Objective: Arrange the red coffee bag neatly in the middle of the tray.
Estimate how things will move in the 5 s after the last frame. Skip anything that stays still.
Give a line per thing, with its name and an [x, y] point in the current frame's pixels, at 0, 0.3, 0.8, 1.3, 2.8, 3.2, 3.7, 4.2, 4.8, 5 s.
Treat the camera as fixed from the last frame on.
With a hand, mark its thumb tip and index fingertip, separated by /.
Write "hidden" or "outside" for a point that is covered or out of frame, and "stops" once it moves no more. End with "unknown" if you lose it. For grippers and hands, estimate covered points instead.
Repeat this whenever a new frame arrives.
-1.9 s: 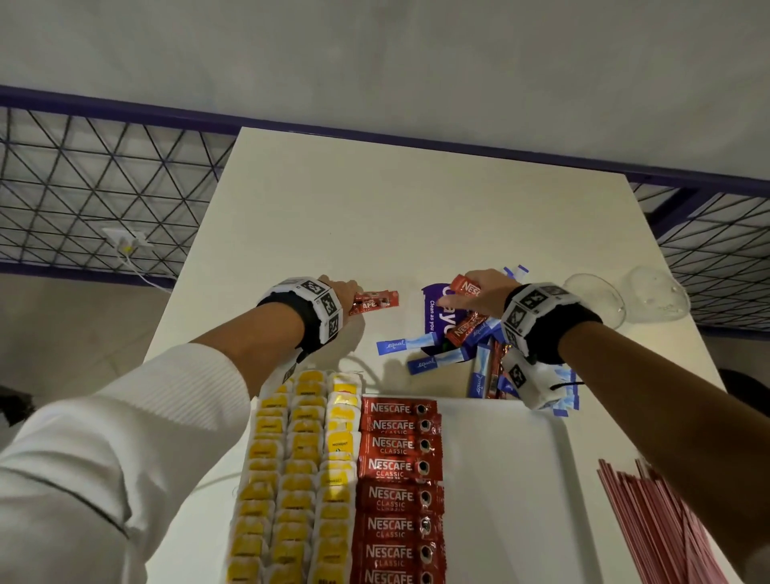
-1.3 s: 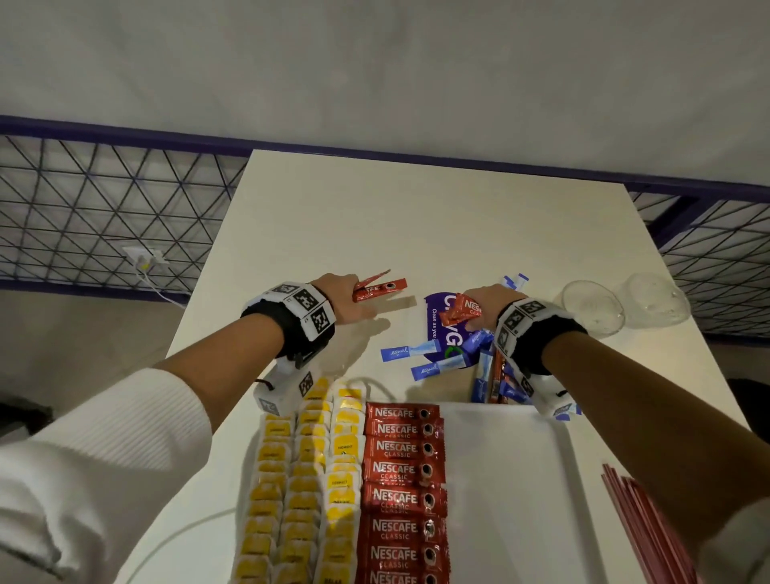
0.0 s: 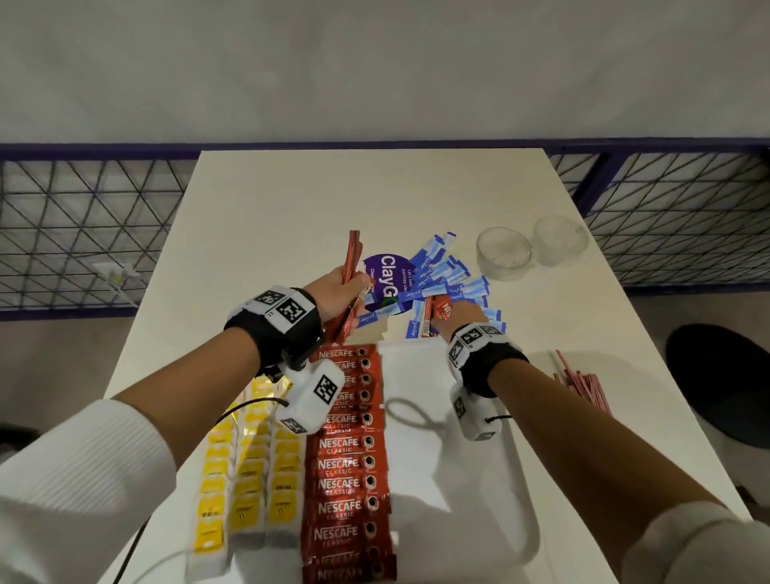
bunch of red coffee sachets: [350, 279] [338, 270] [327, 267] [300, 333] [333, 401] [331, 405] [331, 402] [331, 403] [318, 362] [285, 361]
small bunch of red coffee sachets: [442, 308] [431, 298] [440, 317] [385, 332] [406, 399] [403, 401] [403, 396] [406, 398] [360, 417] [346, 412]
left hand: [370, 274]/[363, 287] [367, 280]/[355, 286] [353, 298]/[341, 301] [343, 358]/[312, 374] [330, 431]/[321, 406] [330, 435]/[320, 408] [333, 431]/[317, 403] [330, 431]/[316, 406] [356, 386]/[344, 393] [329, 375]/[307, 398]
right hand: [433, 316]/[442, 325] [420, 315]/[433, 315] [427, 320]/[444, 324] [342, 340]/[354, 351] [381, 426]/[384, 425] [378, 432]/[382, 432] [371, 426]/[379, 427] [374, 422]/[383, 422] [316, 446]/[339, 444] [313, 420]/[314, 409]

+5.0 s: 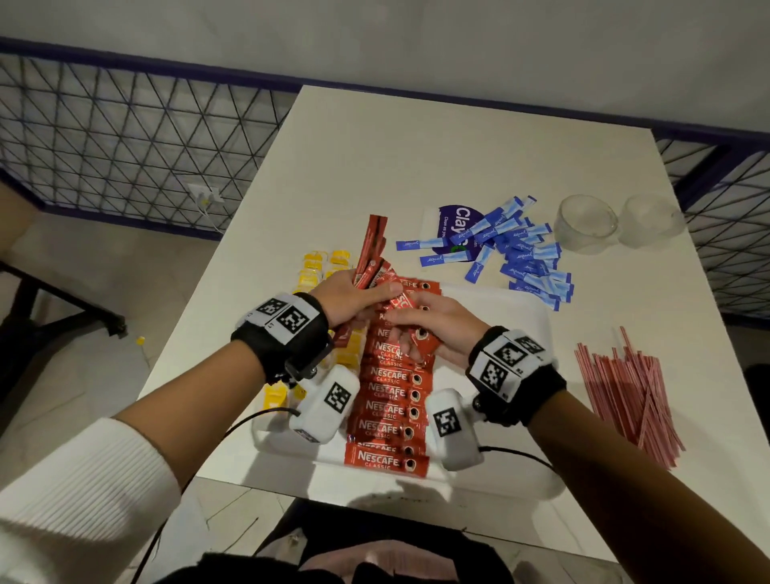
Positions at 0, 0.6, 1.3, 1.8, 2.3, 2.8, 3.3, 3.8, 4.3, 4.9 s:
bunch of red coffee sachets: [368, 263] [330, 271] [391, 334] [396, 352] [394, 325] [372, 250] [366, 303] [380, 330] [383, 309] [367, 310]
small bunch of red coffee sachets: [413, 320] [436, 306] [398, 366] [399, 369] [399, 369] hidden hidden hidden hidden hidden
red Nescafe sachet: hidden hidden hidden hidden hidden [401, 297] [392, 332] [407, 350] [414, 324] [397, 356]
left hand: [403, 285]/[381, 299] [359, 279]/[352, 291] [387, 357]/[386, 330] [392, 363]/[387, 337] [399, 343]/[390, 323] [396, 265]/[382, 280] [401, 312]/[378, 334] [410, 359]/[393, 370] [413, 327]/[383, 347] [390, 325]/[368, 335]
right hand: [383, 320]/[384, 312] [432, 315]/[427, 321] [420, 370]/[426, 370] [416, 370]/[437, 363] [416, 351]/[442, 350] [396, 318]/[401, 320] [388, 350]/[390, 313] [420, 344]/[418, 332] [403, 345]/[407, 351] [403, 362]/[402, 353]

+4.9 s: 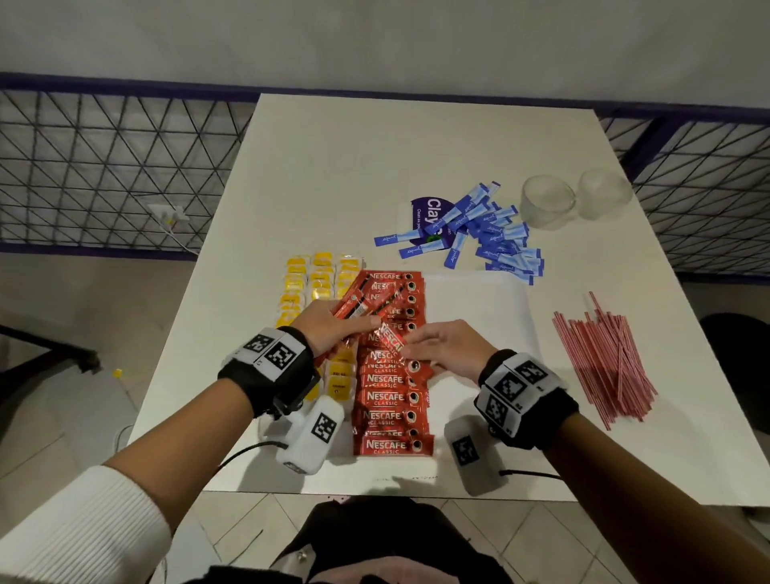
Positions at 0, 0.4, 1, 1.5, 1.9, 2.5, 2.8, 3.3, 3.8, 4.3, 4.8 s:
bunch of red coffee sachets: [359, 303] [365, 328] [377, 346] [378, 338] [382, 325] [341, 314] [338, 314] [358, 347] [372, 362] stops
red Nescafe sachet: [392, 343] [400, 357] [395, 370] [394, 371] [392, 371] [392, 371] [392, 371] hidden hidden hidden hidden
red Nescafe sachet: hidden hidden hidden hidden hidden [392, 323] [381, 333] [391, 378] [392, 392] stops
left hand: [381, 316]/[362, 327] [373, 345]/[362, 351] [378, 373]/[369, 355] [381, 360]/[371, 344] [392, 354]/[387, 347] [375, 317]/[374, 336] [371, 339]/[371, 330] [375, 367]/[366, 366] [372, 389]/[371, 365] [374, 386]/[369, 364] [375, 369]/[378, 337]
right hand: [398, 348]/[396, 341] [427, 371]/[427, 357] [417, 379]/[421, 365] [413, 378]/[427, 366] [399, 337]/[410, 315] [400, 332]/[398, 328] [409, 332]/[402, 321] [424, 376]/[421, 372] [421, 393]/[428, 387] [422, 386]/[434, 383] [427, 356]/[423, 360]

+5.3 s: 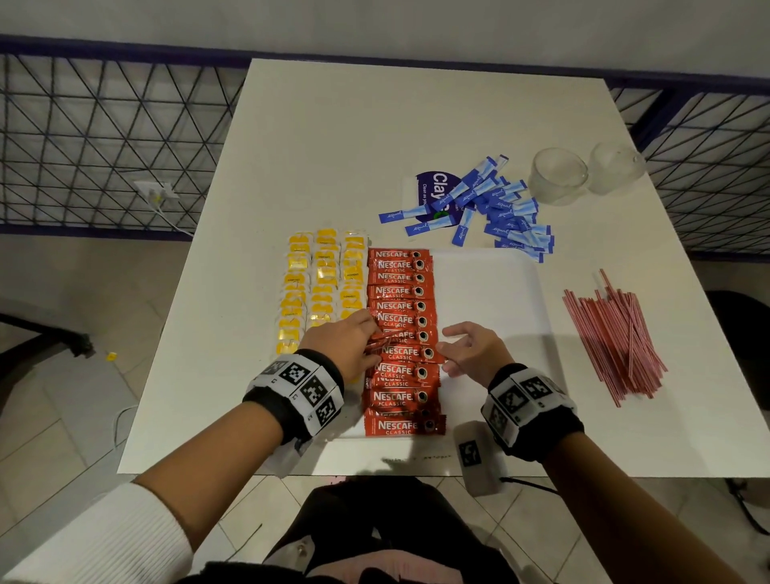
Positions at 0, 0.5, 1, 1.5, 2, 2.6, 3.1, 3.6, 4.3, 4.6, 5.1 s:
bunch of red coffee sachets: [384, 341] [385, 342] [386, 340] [394, 328] [376, 333] [346, 328] [384, 315] [379, 357] [389, 369] [387, 368] [388, 362]
red Nescafe sachet: hidden hidden hidden hidden [401, 339] [398, 348] [414, 346] [409, 370] [405, 390] stops
left hand: [387, 351]/[383, 322] [395, 363]/[382, 327] [396, 357]/[388, 323] [401, 353]/[393, 341] [400, 328]/[383, 357] [369, 349]/[369, 343] [413, 329]/[398, 337] [397, 378]/[391, 371] [393, 393]/[382, 365] [390, 387]/[382, 358] [396, 377]/[383, 366]
right hand: [434, 341]/[441, 333] [427, 346]/[443, 336] [425, 360]/[441, 337] [400, 344]/[406, 311] [404, 335]/[397, 332] [422, 360]/[412, 350] [393, 356]/[403, 353] [433, 344]/[437, 351] [437, 395]/[439, 388] [435, 390]/[440, 385] [421, 371]/[426, 346]

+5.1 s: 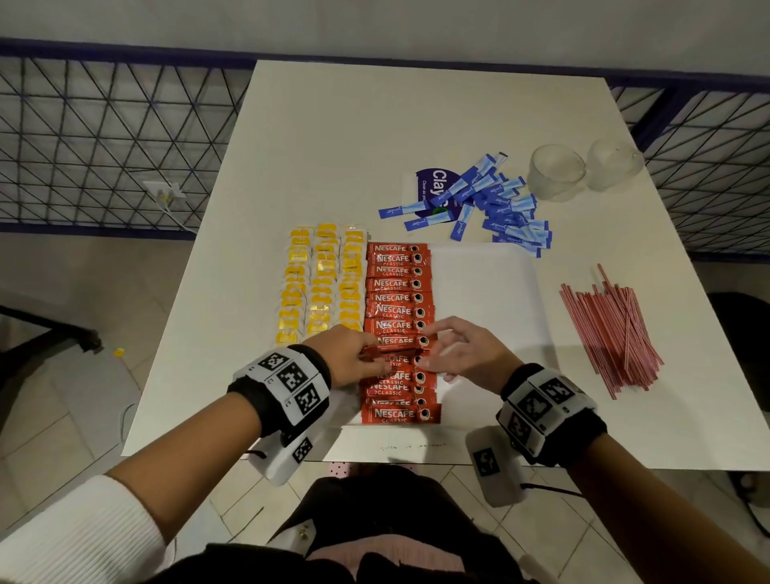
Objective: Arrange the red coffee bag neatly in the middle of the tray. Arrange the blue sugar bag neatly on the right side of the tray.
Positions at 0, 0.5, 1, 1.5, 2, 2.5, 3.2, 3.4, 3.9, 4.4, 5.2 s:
bunch of red coffee sachets: [385, 352] [332, 320] [337, 316] hidden hidden hidden hidden hidden hidden hidden hidden
red Nescafe sachet: hidden [395, 328] [396, 342] [397, 393] [399, 392] [399, 375] stops
red Nescafe sachet: hidden hidden hidden hidden hidden [389, 316] [400, 331] [402, 325] [400, 306] [400, 289] [400, 268]
left hand: [392, 366]/[380, 357] [378, 308]/[384, 318] [374, 332]/[375, 324] [375, 384]/[368, 380] [381, 380]/[369, 368] [403, 331]/[397, 328] [369, 322]/[371, 332] [369, 320]/[372, 321] [369, 300]/[365, 304] [371, 287]/[370, 277] [376, 262]/[379, 260]
right hand: [416, 359]/[422, 336] [419, 337]/[413, 327] [416, 349]/[418, 337] [422, 392]/[419, 385] [425, 384]/[423, 373] [395, 317]/[406, 313] [432, 328]/[432, 328] [433, 323]/[432, 320] [435, 307]/[427, 302] [429, 290]/[426, 289] [445, 266]/[455, 267]

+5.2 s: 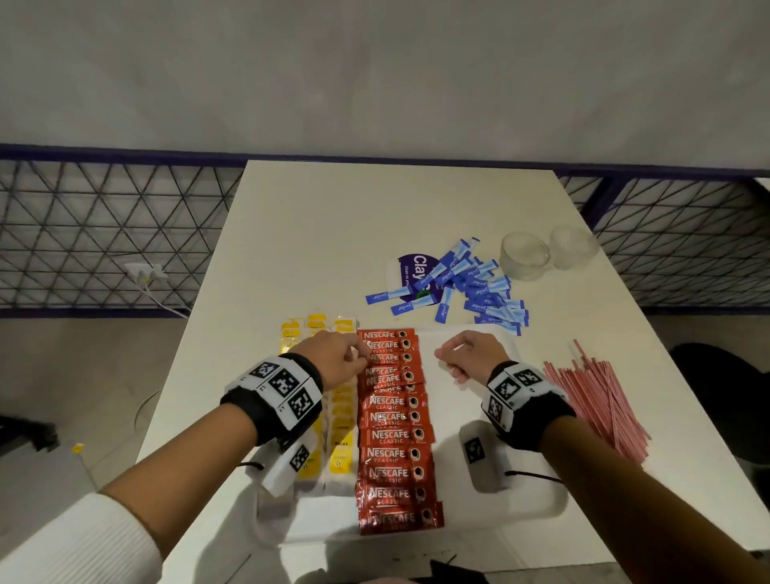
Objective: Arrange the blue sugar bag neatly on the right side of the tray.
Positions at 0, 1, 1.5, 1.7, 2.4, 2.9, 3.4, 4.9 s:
bunch of blue sugar sachets: [494, 303] [494, 303] [486, 305] [490, 305] [506, 308] [500, 305] [503, 299] [386, 258]
left hand: [368, 355]/[370, 351] [467, 302]/[460, 303] [466, 308]/[456, 293] [481, 310]/[468, 292] [500, 319]/[496, 288] [502, 323]/[495, 293] [495, 303]/[487, 293] [415, 284]/[391, 283]
right hand: [434, 353]/[444, 354] [507, 339]/[499, 288] [502, 324]/[486, 287] [497, 314]/[492, 288] [512, 325]/[505, 297] [499, 327]/[494, 299] [505, 303]/[506, 299] [443, 292]/[444, 284]

